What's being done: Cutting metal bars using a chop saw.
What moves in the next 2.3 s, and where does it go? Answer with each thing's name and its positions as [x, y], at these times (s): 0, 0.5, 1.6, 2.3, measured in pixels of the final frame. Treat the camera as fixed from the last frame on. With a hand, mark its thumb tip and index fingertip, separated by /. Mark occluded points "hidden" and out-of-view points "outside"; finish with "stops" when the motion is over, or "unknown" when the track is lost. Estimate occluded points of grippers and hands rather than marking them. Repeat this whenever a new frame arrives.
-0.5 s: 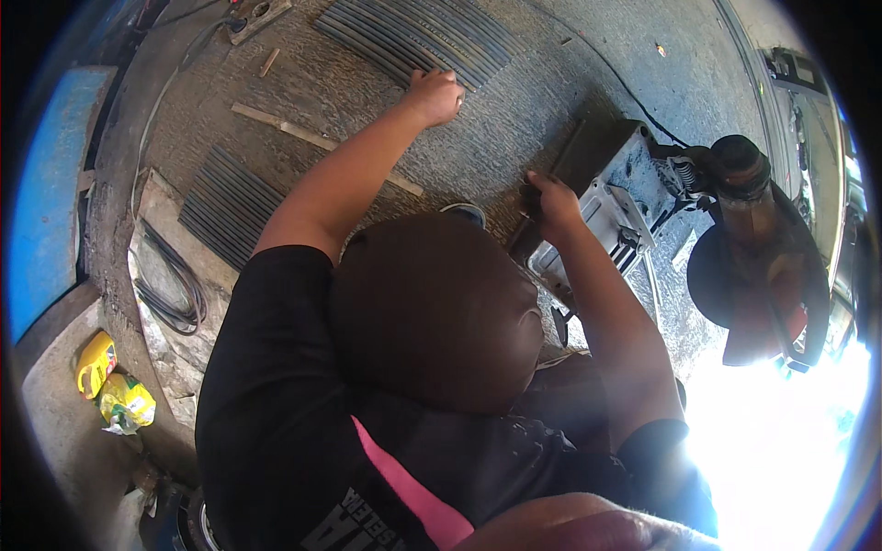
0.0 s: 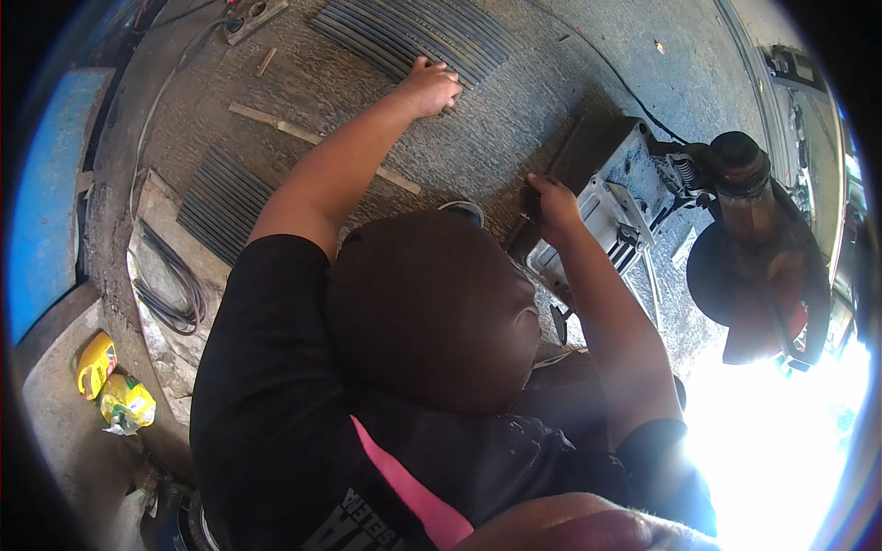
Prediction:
left hand: [448, 101]/[449, 96] [432, 91]/[434, 84] [431, 85]/[429, 82] [422, 84]/[422, 79]

